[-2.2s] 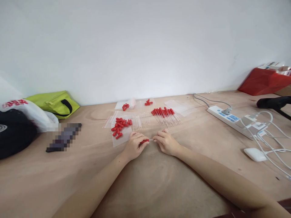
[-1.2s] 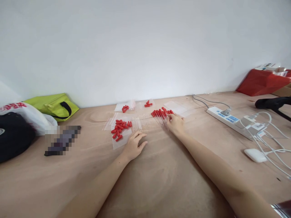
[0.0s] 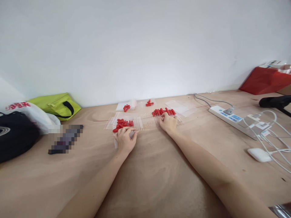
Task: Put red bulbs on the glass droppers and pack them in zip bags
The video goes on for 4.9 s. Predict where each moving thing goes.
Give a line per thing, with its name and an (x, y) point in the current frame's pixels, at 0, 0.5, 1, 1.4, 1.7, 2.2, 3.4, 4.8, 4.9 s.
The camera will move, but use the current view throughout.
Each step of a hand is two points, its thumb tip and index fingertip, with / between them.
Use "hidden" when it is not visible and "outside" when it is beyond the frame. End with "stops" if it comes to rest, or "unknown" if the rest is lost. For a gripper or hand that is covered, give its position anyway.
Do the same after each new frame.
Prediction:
red rubber bulb: hidden hidden hidden hidden (135, 137) (142, 136) (146, 142) (161, 113) (162, 112)
glass dropper tube: hidden hidden hidden (159, 128) (155, 128) (152, 134) (152, 140) (164, 119) (164, 118)
left hand: (136, 132)/(136, 131) (127, 130)/(124, 128) (124, 129)/(118, 131) (125, 133)/(120, 136) (138, 134)/(137, 137) (143, 138)/(143, 135) (147, 142)/(149, 143) (145, 140)/(148, 135) (146, 141)/(148, 137)
right hand: (161, 118)/(162, 118) (153, 118)/(154, 121) (153, 118)/(155, 119) (162, 132)/(164, 134) (162, 132)/(158, 131) (158, 136)/(154, 135) (158, 139)/(152, 139) (164, 120)/(163, 119) (164, 117)/(163, 116)

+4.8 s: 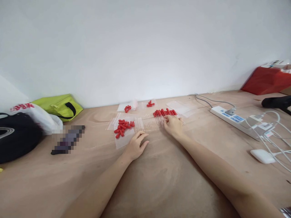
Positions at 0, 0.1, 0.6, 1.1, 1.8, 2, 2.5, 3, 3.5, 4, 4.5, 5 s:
red rubber bulb: hidden hidden hidden hidden (121, 130) (122, 130) (136, 129) (147, 137) (146, 139) (146, 141) stops
glass dropper tube: hidden hidden hidden hidden (158, 124) (165, 127) (163, 127) (156, 134) (153, 138) (154, 140) stops
left hand: (147, 141)/(149, 135) (147, 141)/(149, 137) (148, 141)/(150, 141) (126, 129)/(120, 127) (127, 130)/(124, 127) (126, 130)/(124, 129) (135, 132)/(135, 130) (147, 141)/(150, 136) (148, 139)/(150, 139) (149, 141)/(151, 143) stops
right hand: (165, 121)/(164, 119) (166, 118)/(165, 117) (157, 118)/(158, 118) (151, 120)/(152, 120) (160, 128)/(159, 124) (167, 131)/(166, 127) (167, 131)/(163, 130) (161, 136)/(158, 136) (158, 139)/(154, 139) (158, 139)/(154, 139) (158, 141)/(155, 143) (155, 143)/(153, 142)

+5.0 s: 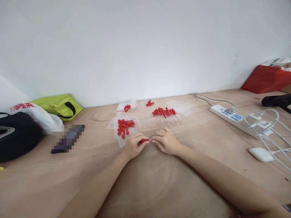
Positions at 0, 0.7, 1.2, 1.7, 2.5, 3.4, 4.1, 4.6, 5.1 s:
red rubber bulb: (145, 140) (154, 114) hidden hidden hidden hidden hidden hidden hidden
glass dropper tube: (151, 140) (157, 119) hidden hidden hidden hidden hidden hidden hidden
red rubber bulb: hidden hidden hidden (127, 131) (144, 138) (145, 140) (145, 142) (146, 142) (146, 129)
glass dropper tube: hidden hidden hidden hidden (159, 131) (151, 139) (152, 141) (152, 141) (153, 133)
left hand: (148, 142)/(148, 141) (145, 140)/(147, 138) (137, 134)/(136, 134) (129, 132)/(125, 134) (146, 140)/(144, 138) (146, 140)/(147, 142) (147, 142)/(147, 144) (148, 143)/(148, 144) (144, 138)/(142, 130)
right hand: (154, 141)/(152, 141) (158, 119)/(158, 118) (154, 120)/(156, 121) (154, 122)/(156, 124) (159, 131)/(162, 132) (155, 138)/(156, 140) (156, 139)/(157, 142) (154, 141)/(155, 142) (157, 133)/(159, 135)

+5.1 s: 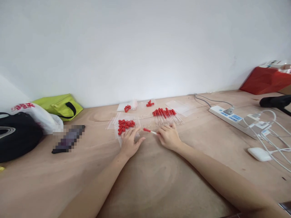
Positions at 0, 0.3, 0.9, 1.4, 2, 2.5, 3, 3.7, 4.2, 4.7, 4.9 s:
red rubber bulb: (147, 130) (154, 114) hidden hidden hidden hidden hidden hidden hidden hidden hidden
glass dropper tube: (154, 133) (157, 119) hidden hidden hidden hidden hidden hidden hidden hidden hidden
red rubber bulb: hidden hidden (124, 132) (130, 131) (137, 135) (143, 136) (144, 136) (146, 141) (145, 143) (144, 137) (162, 115)
glass dropper tube: hidden hidden hidden hidden (155, 123) (153, 136) (151, 135) (151, 139) (150, 141) (151, 138) (167, 120)
left hand: (144, 138)/(143, 130) (143, 138)/(143, 135) (129, 131)/(125, 130) (131, 131)/(132, 129) (139, 135)/(139, 136) (142, 137)/(145, 135) (144, 137)/(146, 137) (146, 141)/(147, 142) (147, 143)/(147, 144) (143, 138)/(145, 134) (141, 138)/(141, 131)
right hand: (158, 133)/(159, 135) (158, 120)/(158, 122) (152, 119)/(153, 121) (152, 121)/(154, 124) (157, 124)/(159, 126) (160, 137)/(163, 134) (156, 135)/(158, 136) (155, 138)/(156, 140) (152, 140)/(155, 143) (155, 137)/(156, 138) (166, 120)/(165, 122)

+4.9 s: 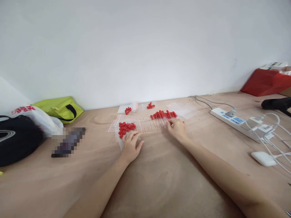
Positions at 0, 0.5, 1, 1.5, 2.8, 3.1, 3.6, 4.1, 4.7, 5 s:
red rubber bulb: (163, 117) (172, 117) hidden hidden hidden hidden hidden hidden hidden hidden
red rubber bulb: hidden hidden hidden (121, 133) (146, 140) (146, 141) (148, 144) (146, 146) (152, 123) (157, 115)
glass dropper tube: hidden hidden hidden hidden (154, 139) (153, 140) (152, 142) (153, 144) (157, 127) (160, 119)
left hand: (141, 141)/(142, 134) (139, 139)/(138, 135) (129, 136)/(126, 134) (120, 136)/(123, 131) (147, 141)/(149, 141) (148, 142)/(150, 143) (148, 145)/(150, 146) (150, 147)/(151, 148) (134, 134)/(133, 129) (126, 133)/(124, 129)
right hand: (167, 123)/(166, 125) (168, 118)/(170, 119) (152, 123)/(153, 124) (154, 122)/(156, 123) (159, 140)/(157, 140) (158, 140)/(154, 140) (158, 141)/(154, 142) (156, 144)/(154, 146) (159, 130)/(158, 131) (160, 119)/(161, 119)

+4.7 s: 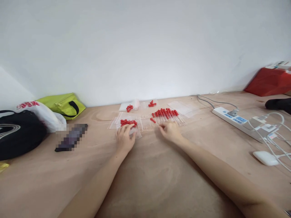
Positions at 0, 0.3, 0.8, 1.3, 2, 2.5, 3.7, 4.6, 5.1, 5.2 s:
red rubber bulb: (153, 121) (159, 113) hidden hidden hidden hidden hidden hidden hidden hidden
glass dropper tube: (158, 125) (161, 117) hidden hidden hidden hidden hidden hidden hidden hidden
red rubber bulb: hidden hidden hidden (123, 130) (148, 141) (148, 137) (149, 142) (146, 140) (151, 114) (151, 115)
glass dropper tube: hidden hidden hidden hidden (155, 135) (155, 136) (155, 141) (152, 141) (153, 119) (153, 119)
left hand: (136, 131)/(135, 126) (127, 130)/(126, 126) (129, 130)/(126, 127) (126, 129)/(124, 130) (151, 143)/(152, 139) (149, 138)/(150, 139) (152, 143)/(151, 144) (148, 140)/(149, 139) (128, 131)/(126, 129) (128, 130)/(126, 129)
right hand: (160, 128)/(159, 129) (162, 117)/(162, 117) (152, 121)/(153, 122) (152, 123)/(152, 123) (163, 136)/(157, 135) (160, 138)/(157, 138) (160, 141)/(158, 143) (156, 141)/(155, 143) (154, 120)/(154, 119) (154, 121)/(154, 119)

